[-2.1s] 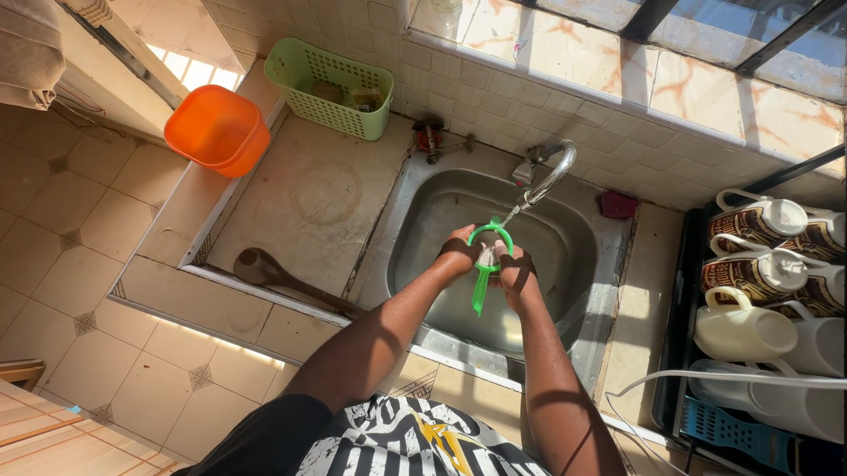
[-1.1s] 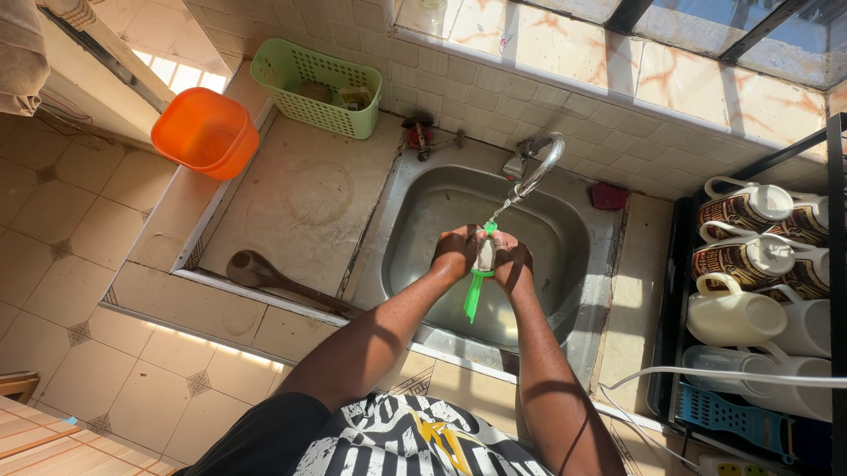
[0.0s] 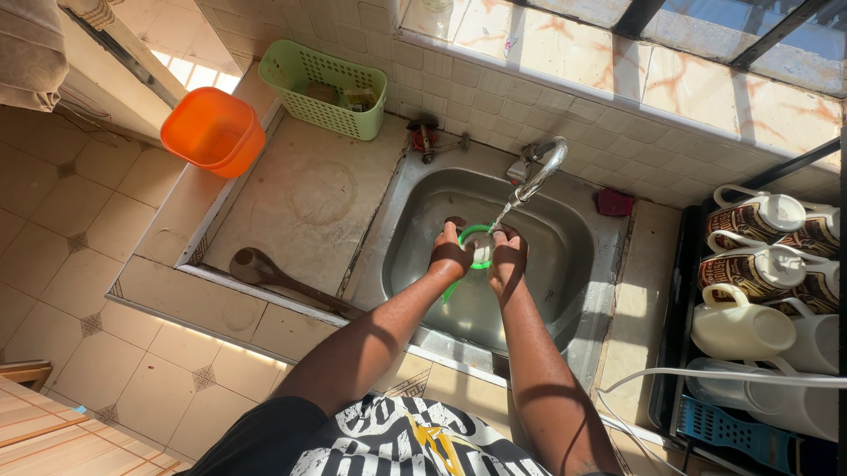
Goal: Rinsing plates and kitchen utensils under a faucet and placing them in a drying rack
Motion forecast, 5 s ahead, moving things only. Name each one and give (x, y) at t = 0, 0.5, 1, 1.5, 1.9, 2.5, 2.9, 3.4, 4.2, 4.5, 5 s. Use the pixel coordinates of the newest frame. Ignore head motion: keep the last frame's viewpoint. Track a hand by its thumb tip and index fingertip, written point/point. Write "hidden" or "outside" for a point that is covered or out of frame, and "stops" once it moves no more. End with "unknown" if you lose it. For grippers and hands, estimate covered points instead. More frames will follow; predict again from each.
green plastic tea strainer: (474, 251) (478, 248) (484, 257) (475, 252) (474, 251) (474, 257) (472, 262) (478, 252) (485, 237) (476, 227) (488, 212)
left hand: (475, 242)/(464, 224) (466, 238)/(465, 237) (475, 248)/(478, 246) (474, 244)/(474, 247) (475, 234)/(484, 252) (476, 227)/(476, 234) (481, 235)/(479, 246) (466, 224)/(474, 235) (478, 221)/(482, 216) (462, 212)/(467, 208) (470, 215)/(475, 214)
right hand: (496, 226)/(492, 223) (491, 223)/(491, 222) (501, 233)/(501, 232) (490, 230)/(497, 227) (492, 220)/(491, 229) (488, 227)/(489, 230) (491, 231)/(481, 241) (492, 230)/(488, 225) (511, 223)/(507, 214) (496, 219)/(492, 215) (501, 219)/(505, 209)

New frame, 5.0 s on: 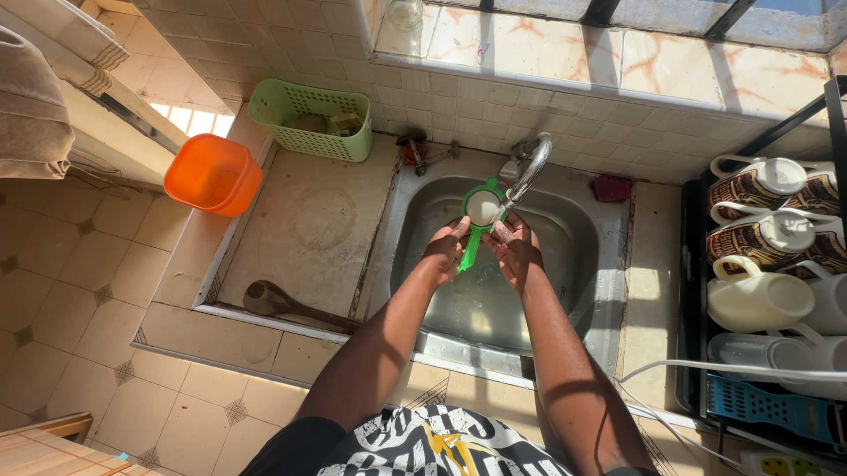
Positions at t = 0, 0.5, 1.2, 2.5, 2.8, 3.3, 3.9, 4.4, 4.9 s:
green plastic tea strainer: (482, 214) (506, 204) (511, 203) (497, 227) (470, 233) (467, 221) (494, 222) (500, 245) (510, 247)
left hand: (465, 220)/(471, 218) (478, 233)/(487, 222) (485, 249)/(491, 227) (447, 228)/(449, 220) (431, 211)/(429, 216) (441, 212)/(442, 218) (459, 231)/(465, 237) (481, 250)/(490, 246) (493, 264)/(492, 266)
right hand: (495, 220)/(498, 209) (518, 214)/(523, 203) (524, 214)/(531, 204) (528, 224)/(521, 221) (504, 241)/(495, 232) (497, 235)/(494, 224) (524, 220)/(527, 213) (520, 226)/(519, 228) (533, 227)/(535, 232)

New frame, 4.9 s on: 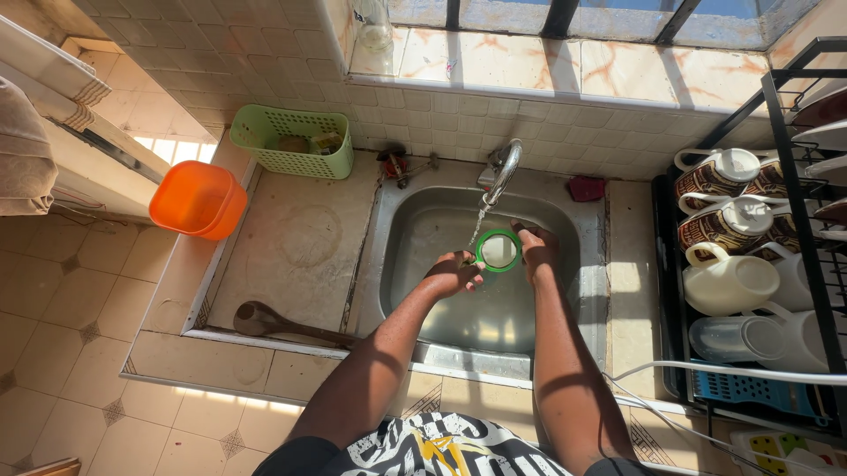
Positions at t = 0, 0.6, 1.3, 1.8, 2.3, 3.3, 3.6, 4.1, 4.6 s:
green plastic tea strainer: (495, 251) (510, 245) (510, 244) (528, 254) (530, 334) (549, 285) (697, 329) (788, 303) (803, 309)
left hand: (479, 268)/(479, 270) (471, 266)/(472, 262) (475, 266)/(475, 262) (484, 275)/(489, 270) (474, 266)/(482, 268) (535, 310)/(539, 296) (662, 356)/(674, 344) (750, 298)/(833, 308) (748, 324)/(787, 300)
right hand: (517, 230)/(519, 236) (536, 223)/(541, 235) (537, 239)/(543, 235) (551, 251)/(558, 242) (553, 352)/(541, 325) (554, 330)/(559, 314) (522, 341)/(520, 338) (527, 349)/(520, 345) (522, 368)/(516, 367)

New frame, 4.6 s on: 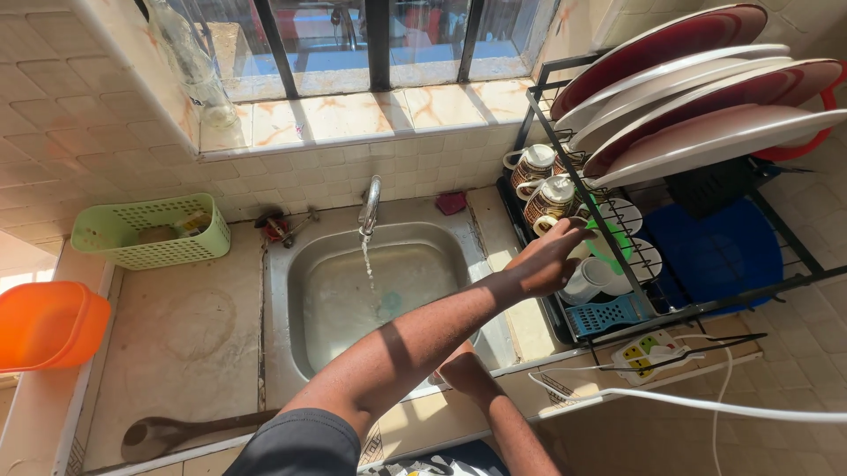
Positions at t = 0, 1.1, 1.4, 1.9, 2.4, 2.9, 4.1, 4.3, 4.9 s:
wooden spoon: (189, 430) (240, 405) (360, 297) (381, 293) (373, 297) (364, 300) (357, 298) (361, 291) (366, 283)
left hand: (578, 264)/(592, 238) (186, 442)/(184, 435) (322, 341)/(321, 338) (375, 314)/(394, 334) (369, 334)/(384, 343) (365, 342)/(374, 355) (352, 340)/(367, 347) (355, 342)/(366, 351) (352, 328)/(369, 358)
right hand: (448, 371)/(443, 372) (288, 391)/(290, 392) (378, 324)/(381, 326) (377, 308)/(382, 305) (366, 265)/(365, 273) (353, 268)/(362, 268) (340, 264)/(355, 276) (350, 245)/(361, 260) (376, 251)/(373, 248)

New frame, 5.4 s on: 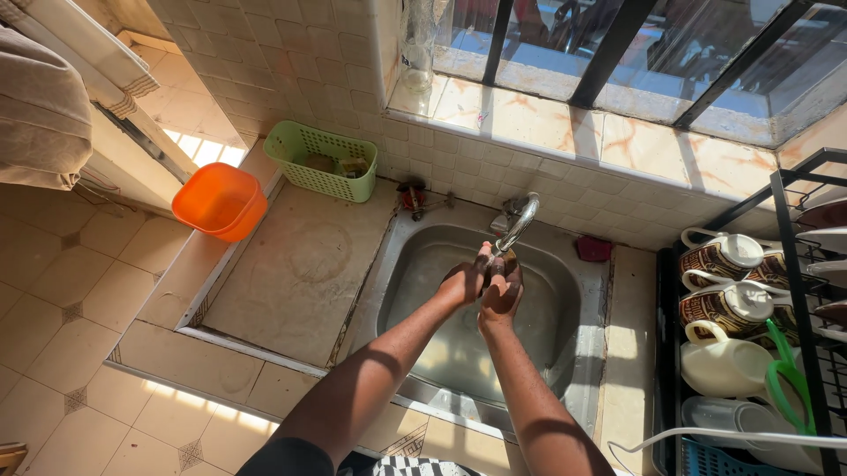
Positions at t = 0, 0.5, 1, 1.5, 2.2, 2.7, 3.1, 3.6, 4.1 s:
wooden spoon: (491, 274) (496, 267) (493, 274) (501, 283) (458, 291) (436, 278) (434, 272) (471, 284) (494, 347)
left hand: (482, 255)/(486, 276) (499, 243)/(499, 276) (486, 279)/(475, 295) (448, 302)/(452, 322) (414, 316)/(409, 335) (358, 281)/(369, 300) (356, 246)/(361, 248) (441, 252)/(409, 235) (501, 325)/(499, 315)
right hand: (498, 257)/(502, 249) (507, 245)/(502, 249) (516, 251)/(527, 250) (538, 256)/(538, 258) (485, 260)/(481, 259) (477, 257)/(479, 252) (483, 266)/(475, 267) (504, 311)/(502, 298) (512, 352)/(513, 346)

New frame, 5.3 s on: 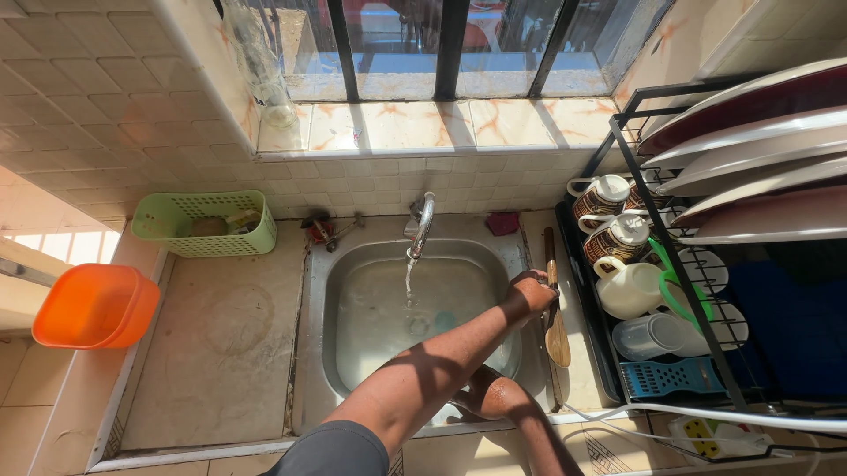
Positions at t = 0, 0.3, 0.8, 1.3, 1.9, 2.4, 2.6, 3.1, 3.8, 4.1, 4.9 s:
left hand: (560, 295)/(555, 284) (549, 310)/(557, 302) (397, 332)/(400, 328) (375, 355)/(380, 351) stops
right hand: (456, 386)/(456, 384) (459, 382)/(466, 385) (436, 278)/(443, 284) (424, 242)/(417, 244) (418, 239)/(416, 242) (416, 315)/(413, 308) (421, 318)/(417, 314) (423, 316)/(425, 317) (427, 332)/(425, 329) (420, 348)/(411, 332) (406, 334)/(414, 340)

